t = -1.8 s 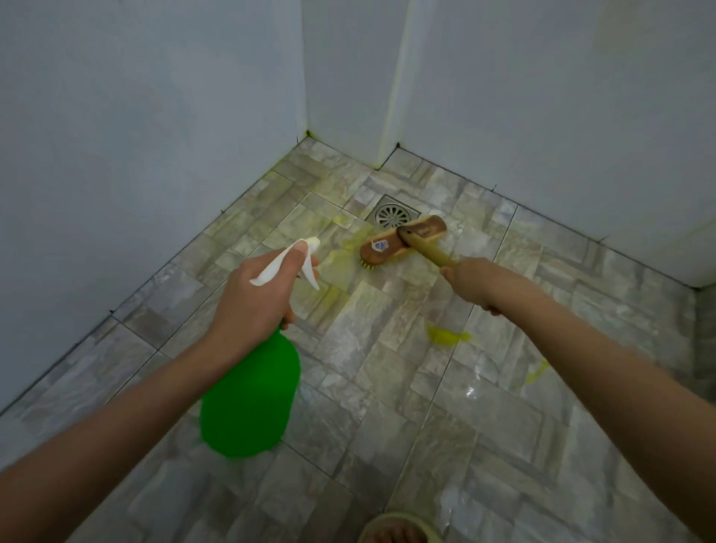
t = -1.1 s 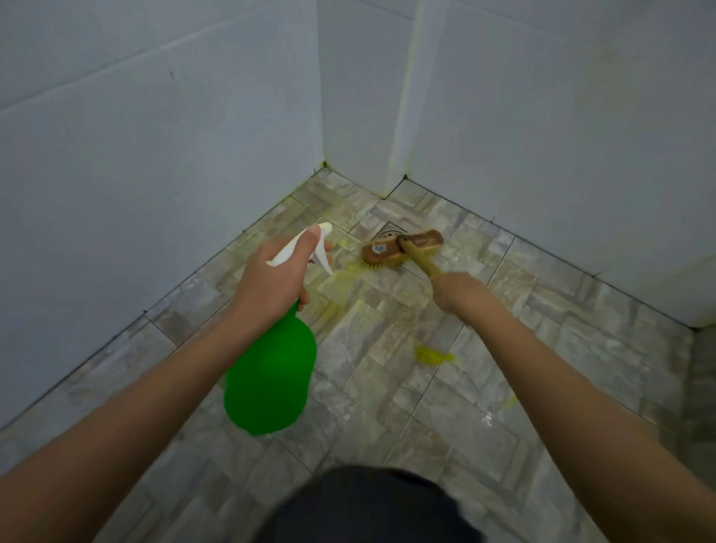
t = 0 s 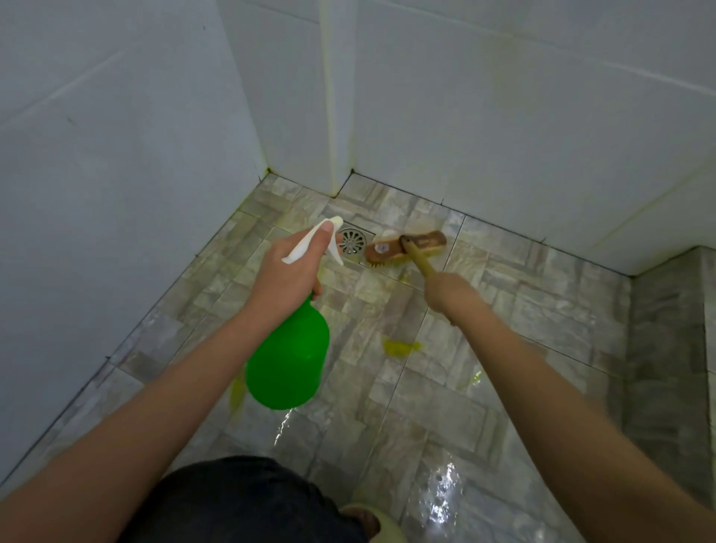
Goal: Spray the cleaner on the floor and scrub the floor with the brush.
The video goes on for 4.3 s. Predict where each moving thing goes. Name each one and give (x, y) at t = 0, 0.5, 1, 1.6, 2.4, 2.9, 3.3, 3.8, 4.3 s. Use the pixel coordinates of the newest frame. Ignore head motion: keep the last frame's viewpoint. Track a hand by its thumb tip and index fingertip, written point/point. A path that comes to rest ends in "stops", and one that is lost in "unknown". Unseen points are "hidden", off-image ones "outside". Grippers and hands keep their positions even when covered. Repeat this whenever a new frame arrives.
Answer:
green spray bottle: (291, 336) (282, 338) (265, 333) (253, 325) (258, 324) (263, 320) (260, 313) (257, 312) (271, 315)
wooden-handled scrub brush: (411, 250) (381, 260) (388, 208) (368, 208) (373, 189) (371, 201) (372, 188) (370, 188) (365, 201)
left hand: (323, 220)/(340, 233) (296, 225)/(317, 240) (278, 231)/(299, 243) (255, 229)/(276, 240) (273, 233)/(291, 246) (279, 229)/(298, 241) (261, 216)/(282, 225) (258, 220)/(279, 232) (284, 227)/(302, 239)
right hand: (438, 290)/(435, 287) (413, 306)/(403, 305) (396, 252)/(395, 258) (366, 256)/(368, 261) (373, 231)/(371, 237) (369, 247)/(368, 256) (355, 216)/(344, 224) (348, 218)/(338, 232) (356, 234)/(347, 254)

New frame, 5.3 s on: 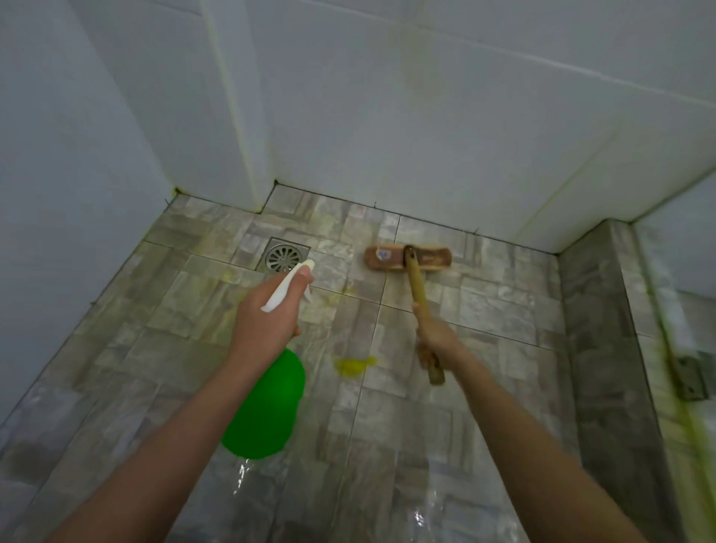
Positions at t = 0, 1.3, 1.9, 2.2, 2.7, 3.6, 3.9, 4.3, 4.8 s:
green spray bottle: (270, 383) (398, 379) (430, 361) (437, 359) (448, 363) (453, 352) (457, 347) (449, 345) (436, 328)
wooden-handled scrub brush: (412, 266) (534, 329) (533, 263) (545, 343) (540, 316) (592, 206) (579, 213) (645, 166) (571, 213)
left hand: (301, 265)/(312, 277) (453, 273)/(458, 301) (479, 265)/(483, 291) (483, 269)/(486, 294) (499, 275)/(500, 297) (505, 251)/(505, 261) (502, 241)/(507, 266) (487, 244)/(500, 258) (469, 232)/(475, 240)
right hand: (413, 304)/(419, 336) (524, 379)/(517, 396) (530, 296)/(521, 318) (541, 397)/(531, 423) (533, 367)/(521, 391) (556, 256)/(536, 283) (541, 257)/(521, 280) (576, 211)/(541, 238) (528, 257)/(504, 279)

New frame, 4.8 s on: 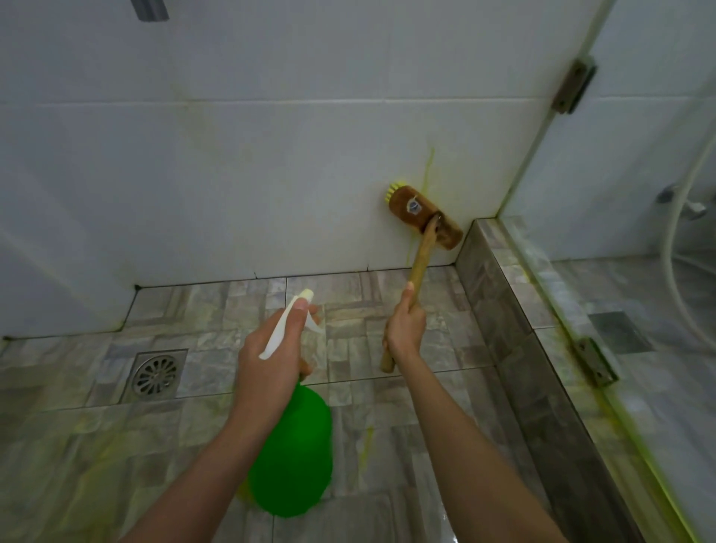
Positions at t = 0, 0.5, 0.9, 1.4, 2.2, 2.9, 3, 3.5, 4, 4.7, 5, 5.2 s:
green spray bottle: (292, 428) (301, 423) (305, 410) (368, 338) (388, 336) (390, 331) (388, 329) (390, 332) (389, 326) (383, 337) (379, 348) (371, 354)
wooden-handled scrub brush: (428, 230) (420, 268) (431, 254) (427, 275) stops
left hand: (295, 298)/(316, 301) (307, 296)/(331, 317) (321, 283)/(341, 295) (381, 233)/(386, 257) (407, 230)/(401, 262) (408, 227)/(402, 256) (406, 228)/(401, 257) (411, 229)/(405, 260) (413, 218)/(405, 253) (402, 232)/(399, 267) (396, 240)/(396, 275) (389, 247)/(387, 284)
right hand: (409, 285)/(395, 315) (417, 310)/(409, 341) (429, 303)/(422, 336) (438, 305)/(441, 325) (434, 307)/(440, 327) (436, 309)/(439, 329) (436, 310)/(440, 329) (436, 308)/(441, 328) (437, 310)/(442, 329) (437, 311)/(442, 329) (436, 312)/(442, 331) (437, 315)/(440, 340)

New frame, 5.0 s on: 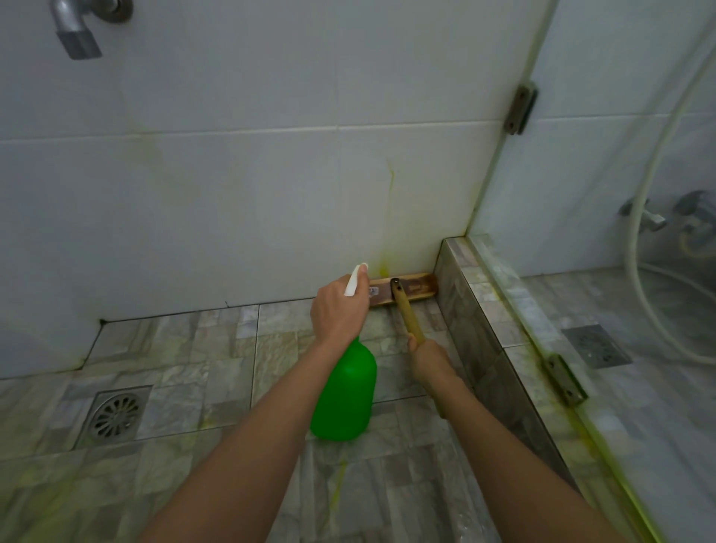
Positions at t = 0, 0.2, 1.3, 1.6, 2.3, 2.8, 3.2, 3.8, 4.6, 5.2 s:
green spray bottle: (346, 375) (337, 383) (312, 411) (308, 427) (314, 421) (285, 437) (265, 475) (193, 518) outside outside
wooden-handled scrub brush: (399, 294) (400, 296) (400, 287) (401, 301) (394, 297) (395, 307) (385, 316) (357, 390) (258, 401) outside
left hand: (360, 263)/(362, 298) (352, 270)/(352, 307) (333, 290)/(335, 317) (327, 304)/(332, 338) (335, 295)/(341, 333) (321, 307)/(329, 340) (316, 338)/(319, 359) (240, 356)/(254, 377) (67, 446)/(101, 461) outside
right hand: (410, 334)/(418, 353) (411, 337)/(416, 362) (405, 329)/(406, 360) (413, 330)/(417, 353) (408, 326)/(410, 340) (414, 339)/(415, 352) (402, 342)/(408, 364) (383, 440)/(392, 466) (280, 439)/(300, 462) outside

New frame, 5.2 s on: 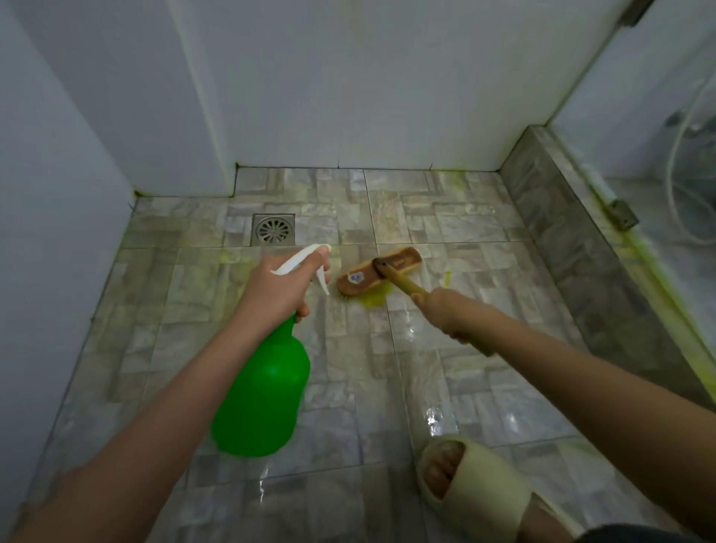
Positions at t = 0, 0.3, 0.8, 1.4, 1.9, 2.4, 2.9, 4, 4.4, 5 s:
green spray bottle: (267, 373) (282, 415) (346, 515) (378, 472) (400, 456) (409, 445) (415, 436) (462, 380) (443, 363) (423, 351)
wooden-handled scrub brush: (389, 273) (391, 279) (417, 325) (434, 284) (488, 278) (521, 325) (533, 317) (551, 300) (536, 271) (525, 234)
left hand: (326, 242)/(330, 270) (332, 277)/(338, 302) (364, 351)/(374, 366) (411, 331)/(405, 355) (439, 325)/(437, 347) (459, 314)/(428, 361) (489, 314)/(463, 353) (520, 274)/(508, 313) (491, 256)/(478, 293) (456, 243)/(460, 274)
right hand: (415, 293)/(428, 311) (419, 297)/(440, 318) (459, 348)/(471, 366) (465, 313)/(482, 336) (514, 305)/(527, 335) (561, 364)/(570, 393) (570, 351)/(570, 378) (576, 334)/(579, 363) (558, 304)/(559, 327) (544, 261)/(540, 283)

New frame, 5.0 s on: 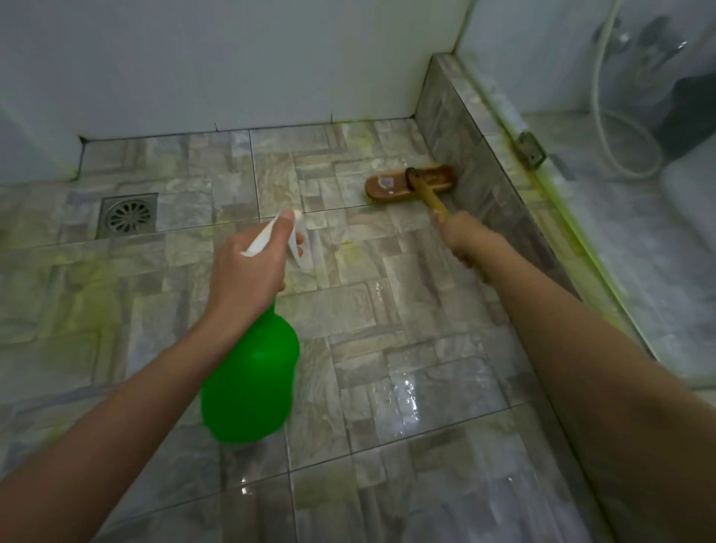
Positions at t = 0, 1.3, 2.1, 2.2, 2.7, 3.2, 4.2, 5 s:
green spray bottle: (254, 353) (144, 457) outside outside outside outside outside outside
wooden-handled scrub brush: (420, 186) (261, 258) (174, 295) (194, 320) (140, 422) (80, 503) outside (55, 392)
left hand: (285, 206)/(305, 246) (157, 274)/(198, 303) outside/(24, 394) outside/(5, 415) outside outside outside outside
right hand: (443, 216)/(445, 243) (302, 272)/(317, 292) (225, 315)/(270, 326) (248, 338)/(293, 354) (213, 428)/(263, 436) (167, 484)/(225, 475) outside/(22, 485) (119, 424)/(164, 446)

